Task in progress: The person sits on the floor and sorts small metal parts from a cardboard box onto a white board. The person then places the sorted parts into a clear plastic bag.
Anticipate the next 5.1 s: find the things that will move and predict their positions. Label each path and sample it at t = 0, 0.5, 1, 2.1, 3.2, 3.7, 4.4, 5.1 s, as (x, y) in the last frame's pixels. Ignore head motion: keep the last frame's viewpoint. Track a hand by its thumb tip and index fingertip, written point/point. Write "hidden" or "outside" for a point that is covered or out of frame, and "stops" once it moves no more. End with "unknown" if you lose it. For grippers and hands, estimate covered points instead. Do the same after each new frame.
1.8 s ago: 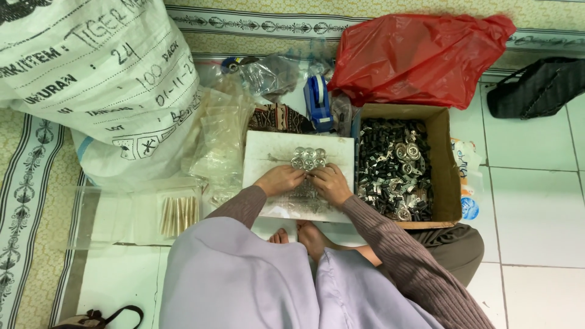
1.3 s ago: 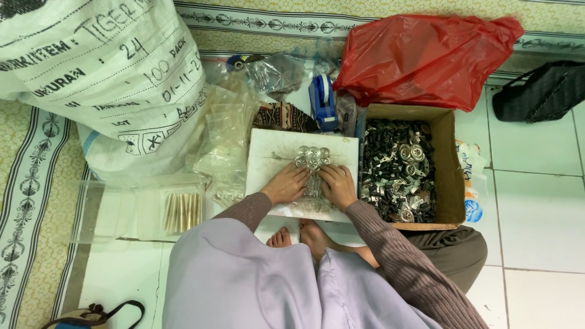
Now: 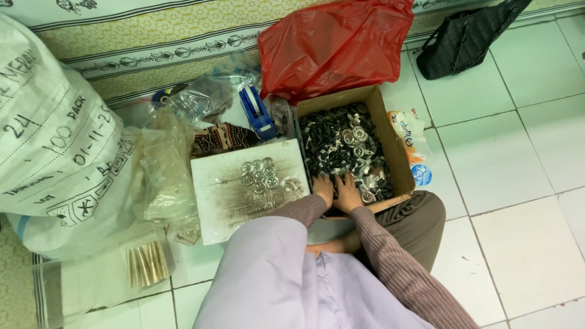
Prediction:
round silver metal part: hidden hidden hidden hidden hidden (347, 174) (286, 180) hidden
left hand: (328, 192)/(329, 184) (330, 189)/(329, 178) (328, 211)/(324, 198) (330, 209)/(335, 182) (334, 207)/(339, 189) (343, 172)/(340, 162) (286, 176)/(288, 172) (272, 197)/(271, 188)
right hand: (330, 201)/(334, 174) (342, 179)/(354, 168) (329, 181)/(332, 188) (350, 179)/(362, 172) (345, 183)/(355, 178) (354, 170)/(349, 171) (306, 176)/(302, 164) (284, 198)/(278, 186)

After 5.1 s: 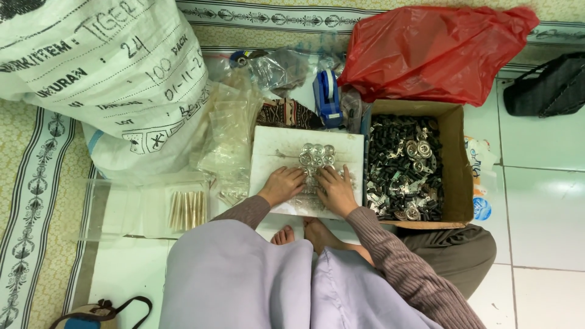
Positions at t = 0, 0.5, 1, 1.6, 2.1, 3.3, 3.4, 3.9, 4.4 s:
left hand: (305, 185)/(306, 176) (308, 183)/(312, 160) (308, 181)/(312, 160) (382, 208)/(392, 191) (363, 212)/(373, 192) (378, 181)/(377, 178) (380, 181)/(378, 178) (381, 178)/(379, 175) (381, 176)/(376, 174)
right hand: (317, 190)/(315, 176) (316, 190)/(315, 174) (318, 191)/(315, 175) (400, 184)/(412, 177) (385, 194)/(397, 186) (385, 189)/(392, 179) (386, 187)/(388, 182) (391, 185)/(392, 183) (392, 184)/(396, 182)

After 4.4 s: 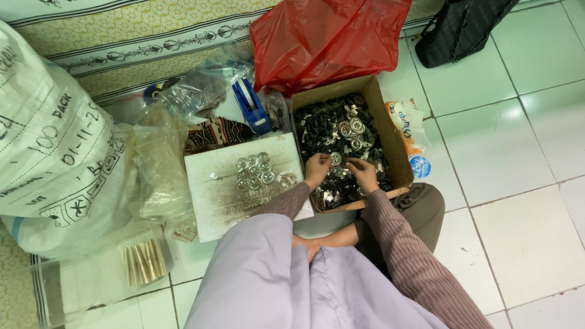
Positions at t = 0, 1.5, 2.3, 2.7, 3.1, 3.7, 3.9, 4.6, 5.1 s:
clear plastic bag: hidden hidden hidden hidden hidden (187, 186) (186, 187) (173, 192) (214, 168)
round silver metal part: (336, 160) (342, 159) (247, 172) (241, 175) (238, 179) (234, 184) stops
left hand: (331, 157)/(328, 157) (345, 156)/(342, 152) (252, 171)/(248, 168) (244, 174)/(241, 169) (207, 181)/(197, 175) (191, 196)/(175, 188) (182, 194)/(173, 188) (173, 195)/(174, 194) (191, 166)/(188, 158)
right hand: (344, 162)/(348, 158) (345, 160)/(343, 158) (259, 169)/(258, 164) (253, 169)/(253, 163) (217, 186)/(214, 179) (187, 197)/(194, 179) (187, 196)/(194, 179) (163, 196)/(176, 174) (237, 165)/(233, 161)

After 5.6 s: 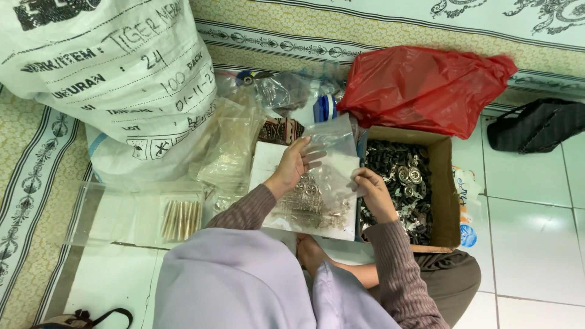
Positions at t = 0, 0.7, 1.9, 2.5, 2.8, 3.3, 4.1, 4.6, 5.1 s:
clear plastic bag: (331, 160) (335, 159) (342, 186) (341, 178) (330, 171) (331, 178) (331, 181) (318, 176) (331, 161)
left hand: (309, 137)/(313, 139) (297, 127)/(299, 127) (330, 184)/(331, 178) (339, 162)/(338, 160) (340, 163)/(339, 165) (345, 169)/(338, 171) (339, 165)/(335, 166) (313, 149)/(311, 152) (332, 157)/(335, 163)
right hand: (355, 177)/(351, 177) (381, 184)/(382, 173) (369, 166)/(369, 162) (356, 185)/(359, 174) (344, 184)/(346, 172) (347, 183)/(344, 179) (346, 188)/(342, 186) (357, 202)/(355, 197) (349, 210)/(352, 208)

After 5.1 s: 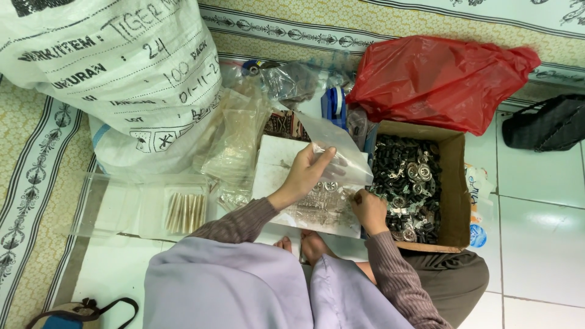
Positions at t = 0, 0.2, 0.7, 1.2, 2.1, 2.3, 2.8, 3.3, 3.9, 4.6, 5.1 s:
clear plastic bag: (336, 154) (344, 163) (352, 172) (336, 163) (330, 164) (331, 156) (357, 171) (362, 174) (365, 184) (381, 180) (361, 196)
left hand: (338, 149)/(340, 155) (342, 155)/(345, 161) (343, 157)/(350, 165) (351, 167)/(342, 168) (343, 159)/(334, 168) (336, 152)/(336, 164) (354, 185)/(351, 162) (357, 186)/(352, 168) (362, 195)/(355, 179) (340, 161)/(316, 151) (349, 182)/(362, 179)
right hand: (353, 203)/(356, 201) (353, 200)/(358, 205) (395, 175)/(391, 165) (350, 179)/(350, 173) (354, 180)/(353, 180) (357, 187)/(361, 180) (375, 189)/(397, 164) (405, 181)/(413, 181) (361, 192)/(359, 188) (383, 180)/(382, 173) (373, 184)/(366, 162)

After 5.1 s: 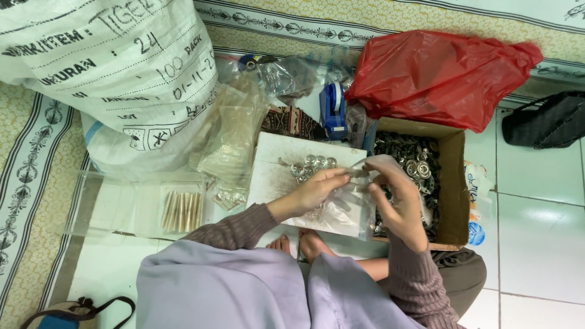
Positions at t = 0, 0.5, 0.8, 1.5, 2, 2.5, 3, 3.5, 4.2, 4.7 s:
clear plastic bag: (360, 194) (376, 180) (360, 148) (356, 152) (355, 164) (354, 163) (354, 160) (358, 158) (346, 157) (342, 188)
left hand: (348, 179)/(361, 176) (361, 191)/(367, 199) (362, 182)/(361, 186) (361, 193)/(364, 184) (354, 190)/(360, 170) (361, 188)/(364, 176) (361, 188)/(362, 180) (360, 190)/(359, 179) (343, 176)/(349, 164) (335, 171)/(350, 149)
right hand: (372, 182)/(365, 159) (397, 177)/(398, 173) (369, 193)/(378, 183) (368, 185)/(370, 181) (368, 186)/(366, 182) (367, 186)/(365, 183) (373, 186)/(368, 183) (367, 185)/(366, 183) (425, 170)/(420, 164) (364, 191)/(365, 187)

